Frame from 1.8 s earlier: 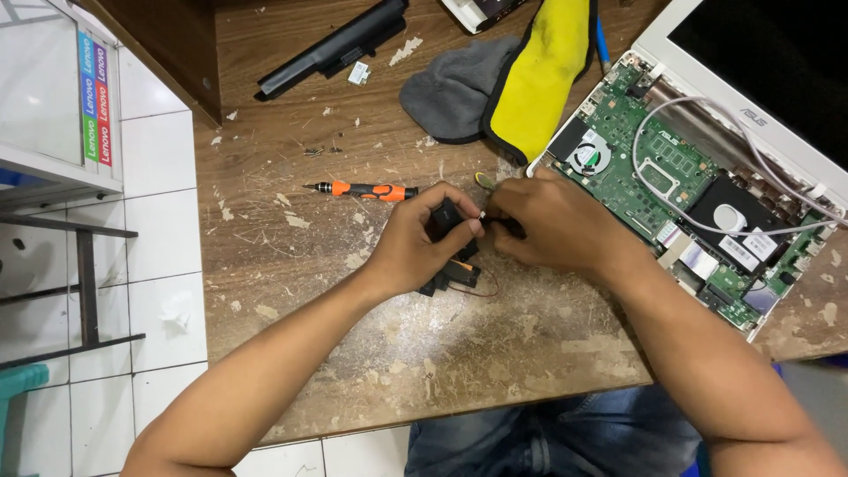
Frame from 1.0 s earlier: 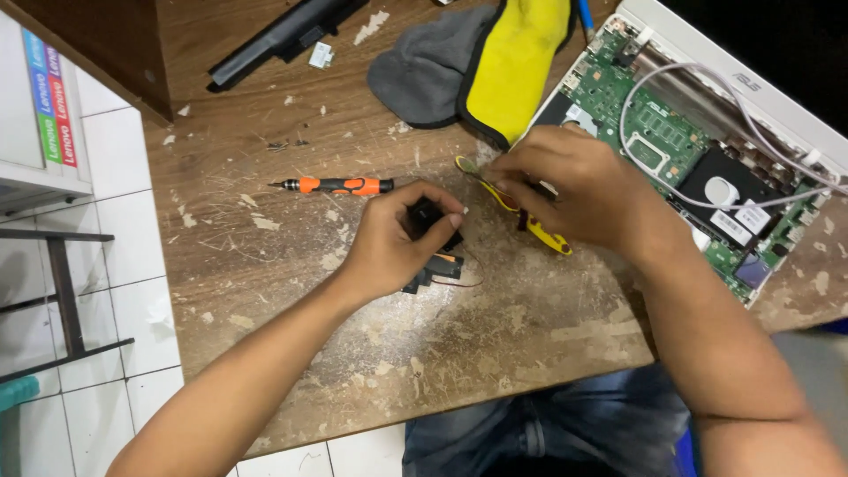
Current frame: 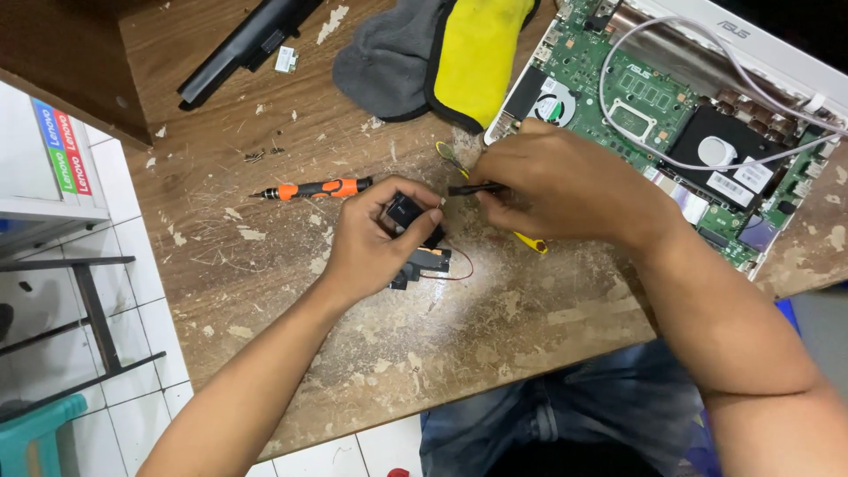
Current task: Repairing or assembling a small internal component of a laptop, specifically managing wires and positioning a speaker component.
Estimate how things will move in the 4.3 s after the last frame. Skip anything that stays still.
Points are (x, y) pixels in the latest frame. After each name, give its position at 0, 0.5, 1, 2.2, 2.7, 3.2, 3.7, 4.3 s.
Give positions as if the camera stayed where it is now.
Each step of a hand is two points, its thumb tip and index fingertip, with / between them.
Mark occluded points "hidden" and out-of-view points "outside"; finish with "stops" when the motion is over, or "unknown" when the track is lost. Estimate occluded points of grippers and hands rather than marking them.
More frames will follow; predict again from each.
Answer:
black wired laptop speaker set: (408, 216) (402, 211) (400, 209) (400, 211) (398, 219) (380, 213) (383, 201) (432, 220)
black tape strip: (474, 189) (455, 187) (453, 188) (453, 199) (459, 184) (454, 189) (455, 186) (471, 164)
left hand: (438, 219)/(436, 203) (433, 207)/(431, 194) (435, 206)/(422, 188) (435, 209)/(422, 188) (439, 209)/(427, 202) (414, 196)/(408, 195) (353, 202)/(400, 194) (438, 220)/(425, 164)
right hand: (482, 203)/(478, 194) (444, 200)/(431, 188) (439, 200)/(430, 193) (439, 212)/(430, 205) (442, 198)/(434, 193) (440, 201)/(432, 193) (439, 200)/(434, 193) (451, 177)/(449, 169)

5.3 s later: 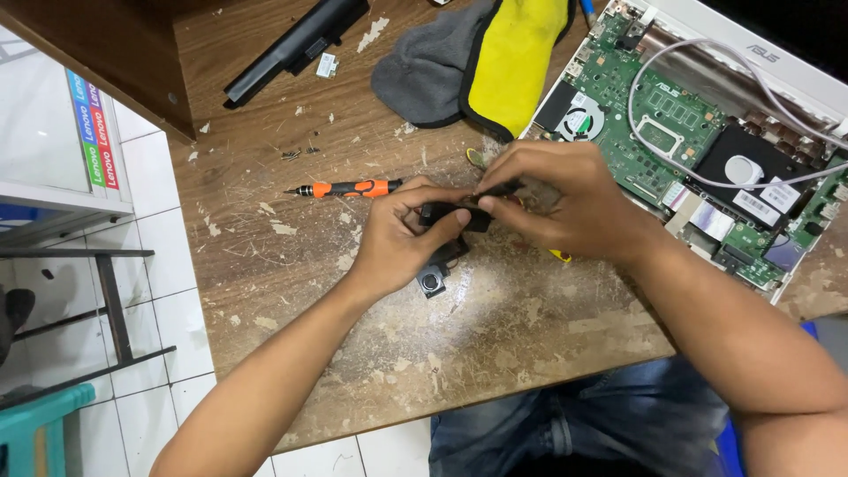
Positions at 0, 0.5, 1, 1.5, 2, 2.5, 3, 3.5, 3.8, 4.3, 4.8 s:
black tape strip: (498, 191) (495, 192) (495, 185) (496, 191) (495, 201) (494, 182) (500, 181) (497, 194) (504, 186) (502, 205) (498, 211)
left hand: (469, 215)/(469, 190) (463, 209)/(465, 197) (460, 206)/(463, 201) (460, 206)/(461, 203) (460, 208)/(463, 202) (465, 211)/(464, 203) (463, 206)/(463, 203) (464, 210)/(465, 205) (459, 206)/(462, 201) (459, 208)/(463, 208) (458, 213)/(460, 214)
right hand: (482, 201)/(475, 196) (477, 203)/(475, 199) (474, 191)/(475, 189) (474, 196)/(477, 196) (471, 209)/(469, 205) (471, 196)/(458, 197) (478, 199)/(470, 200) (471, 202)/(465, 197) (478, 190)/(472, 184) (477, 212)/(473, 210) (469, 213)/(467, 212)

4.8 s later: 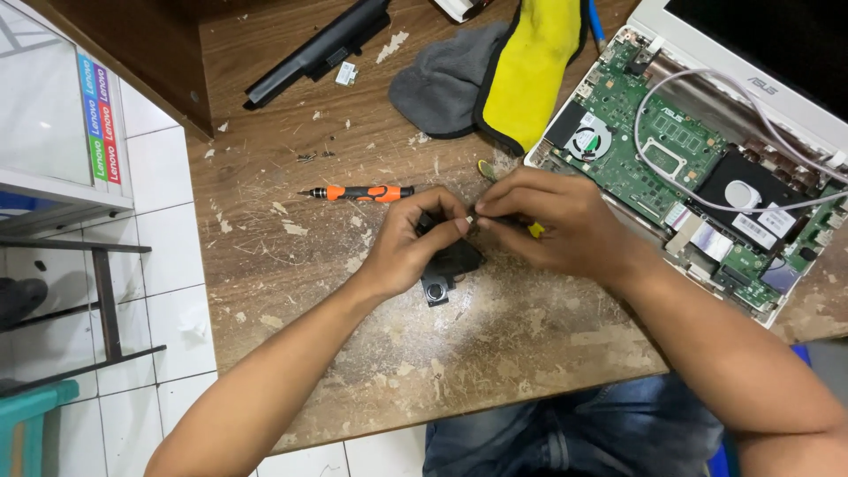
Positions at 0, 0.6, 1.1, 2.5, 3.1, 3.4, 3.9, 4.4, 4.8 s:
black tape strip: (509, 220) (509, 201) (502, 215) (497, 213) (501, 214) (502, 211) (498, 208) (508, 202) (508, 203)
right hand: (481, 221)/(479, 220) (486, 205)/(477, 202) (479, 219)/(467, 218) (477, 221)/(466, 216) (481, 220)/(468, 217) (482, 214)/(470, 213) (478, 215)/(469, 213) (485, 206)/(476, 204) (486, 209)/(477, 207)

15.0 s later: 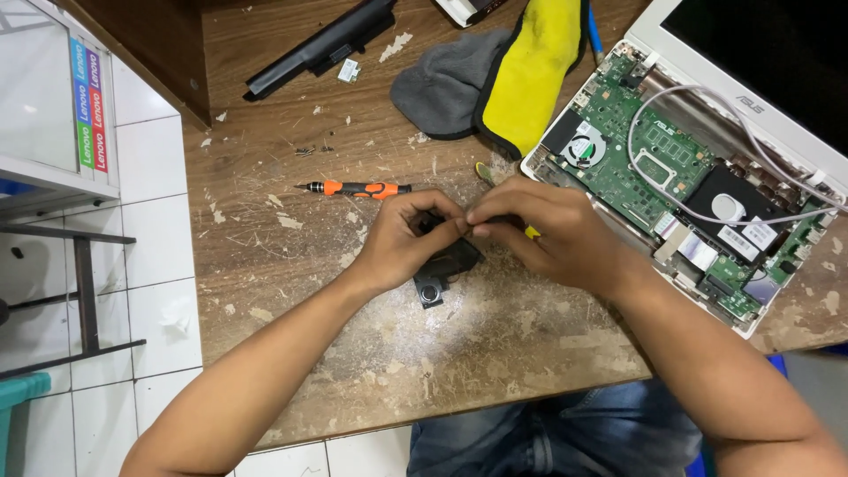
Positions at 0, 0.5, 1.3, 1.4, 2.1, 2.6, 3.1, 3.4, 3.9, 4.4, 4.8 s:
black tape strip: (505, 220) (502, 216) (497, 217) (495, 216) (501, 207) (498, 212) (496, 215) (499, 217) (498, 213) (511, 204) (507, 202)
right hand: (476, 224)/(467, 221) (475, 219)/(467, 216) (478, 219)/(466, 214) (477, 218)/(464, 215) (479, 211)/(470, 210) (477, 211)/(468, 213) (476, 214)/(469, 216) (483, 209)/(472, 214) (481, 213)/(472, 214) (481, 209)/(476, 203) (483, 213)/(479, 209)

